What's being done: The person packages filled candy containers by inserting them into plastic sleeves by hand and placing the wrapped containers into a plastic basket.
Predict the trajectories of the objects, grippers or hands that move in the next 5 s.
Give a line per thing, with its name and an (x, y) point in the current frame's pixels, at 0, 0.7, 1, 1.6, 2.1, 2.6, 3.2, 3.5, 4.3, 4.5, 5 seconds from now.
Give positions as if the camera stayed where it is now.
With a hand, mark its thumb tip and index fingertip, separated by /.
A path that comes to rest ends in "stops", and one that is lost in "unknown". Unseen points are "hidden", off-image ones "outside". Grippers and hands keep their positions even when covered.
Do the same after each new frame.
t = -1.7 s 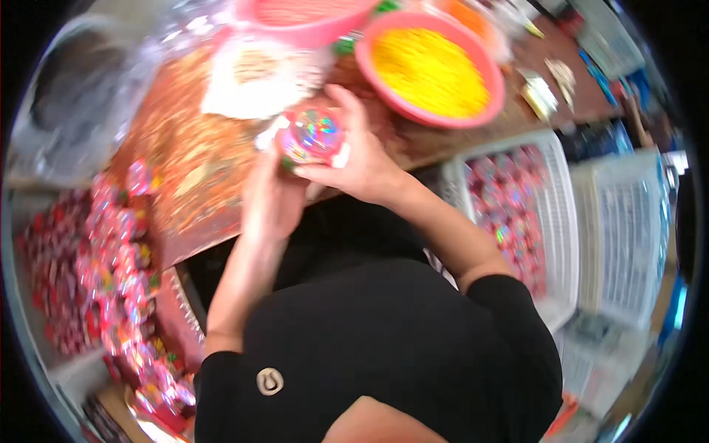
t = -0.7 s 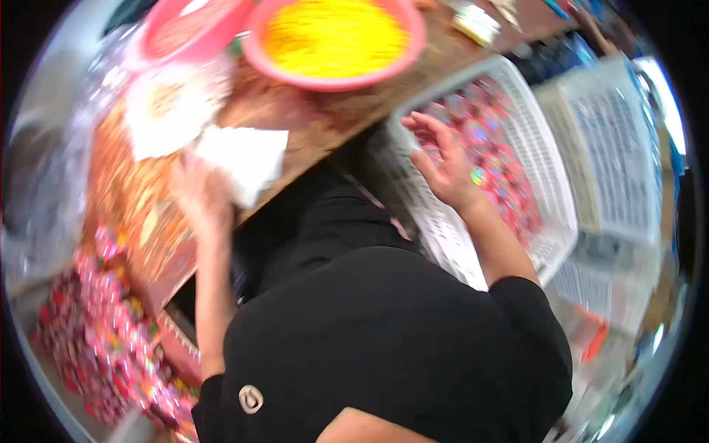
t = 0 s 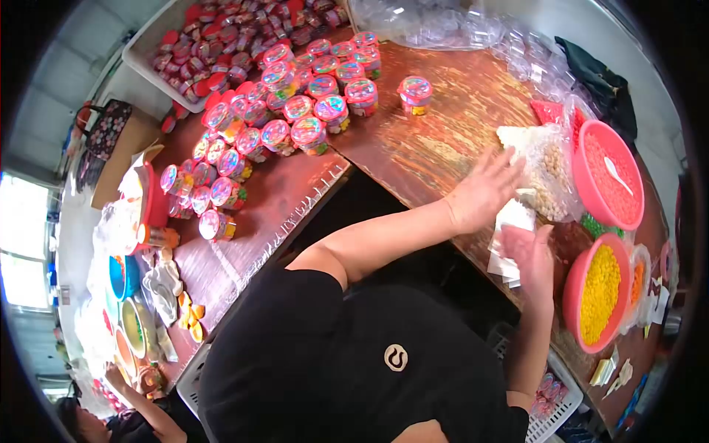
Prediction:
pink-lidded candy container: (415, 94) (415, 94) (427, 91) (469, 153) (493, 233) (516, 215) (530, 262) (532, 313) (534, 412) hidden hidden
clear plastic sleeve: hidden (514, 210) (539, 220) (536, 221) (522, 249) (537, 224) (543, 277) (542, 339) (536, 417) hidden hidden
left hand: (508, 202)/(520, 176) (510, 200)/(503, 209) (461, 111)/(454, 85) (483, 178)/(475, 144) (508, 244)/(522, 226) (524, 197)/(536, 202) (544, 242)/(556, 257) (547, 308)/(553, 322) (518, 235)/(528, 217) (519, 259)/(544, 253) (497, 210)/(495, 179)
right hand: (547, 224)/(507, 226) (530, 213)/(526, 210) (548, 222)/(543, 216) (550, 223)/(544, 218) (536, 249)/(532, 243) (534, 240)/(564, 219) (513, 287)/(556, 272) (519, 346)/(571, 346) (528, 411)/(540, 420) (540, 351)/(559, 336) (531, 235)/(535, 231)

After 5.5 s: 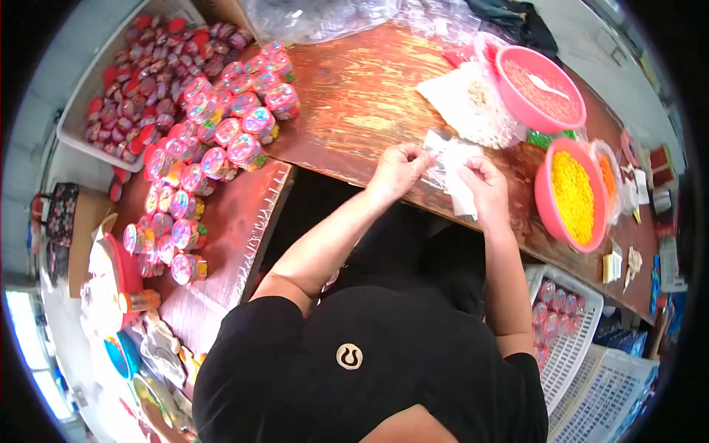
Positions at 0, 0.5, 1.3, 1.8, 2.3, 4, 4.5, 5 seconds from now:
pink-lidded candy container: (282, 102) (329, 104) (439, 213) (448, 223) (454, 187) hidden hidden hidden
clear plastic sleeve: (443, 164) (484, 198) (476, 209) (481, 226) (462, 189) hidden hidden hidden
left hand: (431, 153)/(429, 162) (331, 112)/(332, 88) (439, 207)/(450, 179) (452, 222)/(469, 196) (446, 170)/(463, 166) (418, 149)/(429, 137) (477, 219)/(482, 192) (358, 145)/(343, 133)
right hand: (465, 168)/(466, 164) (485, 189)/(486, 184) (498, 193)/(484, 190) (504, 207)/(490, 202) (490, 205)/(520, 172) (553, 336)/(558, 336) (505, 206)/(500, 198) (482, 203)/(480, 204)

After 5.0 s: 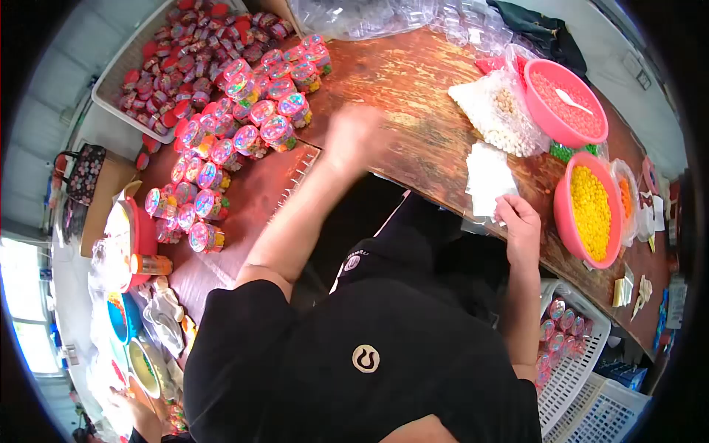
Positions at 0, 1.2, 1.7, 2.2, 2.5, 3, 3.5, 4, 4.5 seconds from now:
pink-lidded candy container: (294, 109) (455, 188) (470, 195) (494, 186) (495, 186) (489, 172) (484, 167) (488, 166) (491, 173)
clear plastic sleeve: (485, 221) (487, 191) (479, 199) (499, 183) (499, 184) (493, 169) (488, 162) (494, 162) (497, 169)
left hand: (386, 135)/(374, 122) (446, 181)/(455, 160) (469, 211)/(473, 175) (492, 182)/(492, 162) (492, 182)/(491, 163) (498, 185)/(482, 148) (495, 177)/(473, 147) (499, 178)/(480, 146) (496, 175)/(485, 149)
right hand: (501, 203)/(499, 204) (510, 194)/(500, 186) (499, 214)/(497, 206) (504, 194)/(526, 177) (517, 194)/(525, 181) (513, 193)/(526, 183) (505, 189)/(514, 185) (504, 188)/(513, 187) (505, 193)/(514, 191)

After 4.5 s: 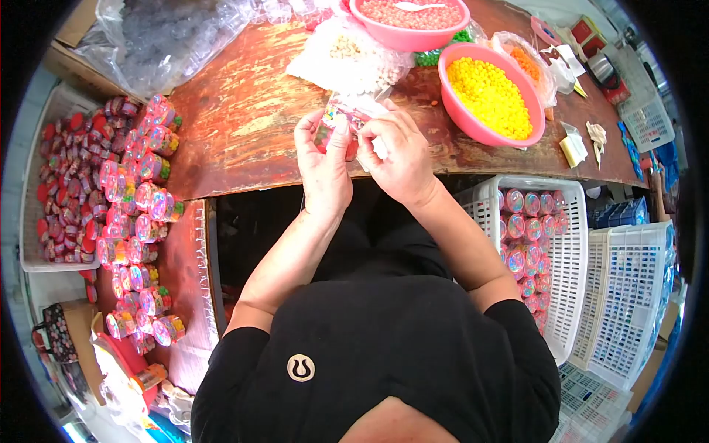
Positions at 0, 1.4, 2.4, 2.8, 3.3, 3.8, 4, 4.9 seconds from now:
pink-lidded candy container: (341, 128) (352, 125) (538, 200) (553, 255) (547, 248) hidden hidden hidden
clear plastic sleeve: (346, 121) (354, 120) (538, 200) (553, 255) (547, 248) hidden hidden hidden
left hand: (344, 128)/(322, 110) (333, 117)/(327, 106) (405, 148)/(412, 132) (353, 132)/(343, 109) (351, 131)/(341, 110) (358, 132)/(357, 113) (359, 130)/(345, 100) (214, 173)/(208, 171)
right hand: (364, 139)/(370, 133) (368, 149)/(381, 131) (525, 214)/(555, 192) (550, 250)/(564, 258) (541, 249)/(531, 259) (453, 152)/(450, 135) (386, 111)/(384, 107) (344, 135)/(343, 136)

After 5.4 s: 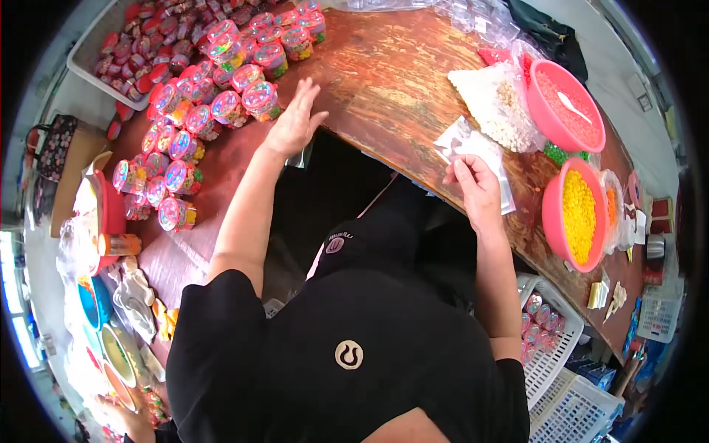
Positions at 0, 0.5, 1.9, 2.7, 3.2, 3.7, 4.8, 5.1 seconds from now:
pink-lidded candy container: (261, 101) (261, 101) (261, 101) (275, 91) (385, 89) (398, 103) (455, 199) (461, 199)
pink-lidded candy container: (248, 79) (248, 79) (248, 79) (263, 72) (399, 69) stops
pink-lidded candy container: (229, 109) (229, 109) (229, 109) (235, 101) (297, 81) (360, 70) stops
clear plastic sleeve: (299, 155) (285, 163) (426, 157) (452, 204) (460, 199) (471, 197) (498, 209) (484, 210)
left hand: (320, 107)/(316, 84) (284, 143)/(285, 122) (417, 157)/(409, 127) (295, 96)/(279, 70) (394, 108)/(389, 62) (412, 115)/(387, 93) (456, 228)/(476, 166) (460, 228)/(475, 179)
right hand: (458, 163)/(450, 163) (440, 175)/(434, 176) (442, 169)/(439, 169) (477, 191)/(473, 189) (488, 184)/(483, 174) (497, 180)/(490, 171) (516, 192)/(501, 186) (502, 208)/(493, 198)

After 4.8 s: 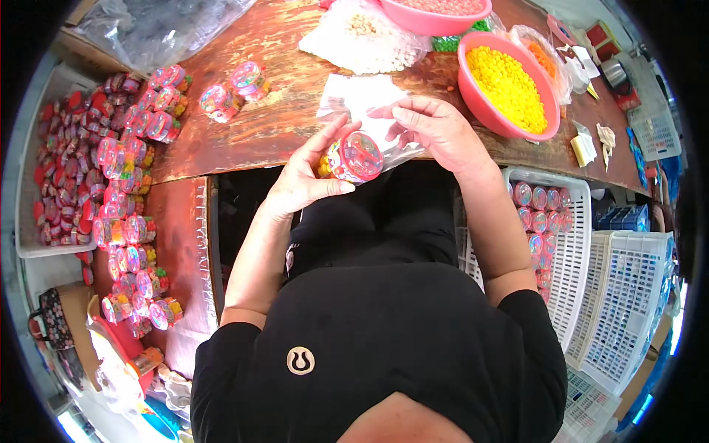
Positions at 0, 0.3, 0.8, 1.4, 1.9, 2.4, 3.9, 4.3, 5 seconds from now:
pink-lidded candy container: (351, 158) (357, 155) (361, 136) (438, 128) (585, 239) (558, 242) hidden hidden hidden
pink-lidded candy container: (250, 81) (250, 81) (250, 81) (250, 81) (250, 81) (250, 81) (280, 83) (303, 88) (383, 153)
clear plastic sleeve: (390, 142) (377, 153) (365, 133) (416, 130) (582, 239) (557, 242) hidden hidden hidden
clear plastic sleeve: hidden hidden hidden hidden hidden hidden (426, 108) (418, 101) (418, 132)
left hand: (356, 190)/(346, 116) (361, 187)/(356, 128) (346, 133)/(341, 115) (382, 117)/(403, 111) (368, 111)/(374, 91) (332, 107)/(324, 86) (281, 88)/(275, 65) (314, 93)/(290, 79) (384, 156)/(396, 118)
right hand: (397, 113)/(379, 118) (390, 139)/(379, 135) (390, 140)/(396, 111) (404, 162)/(461, 105) (571, 231)/(589, 244) (563, 244)/(562, 251) (435, 118)/(425, 115) (430, 116)/(422, 114) (440, 127)/(431, 127)

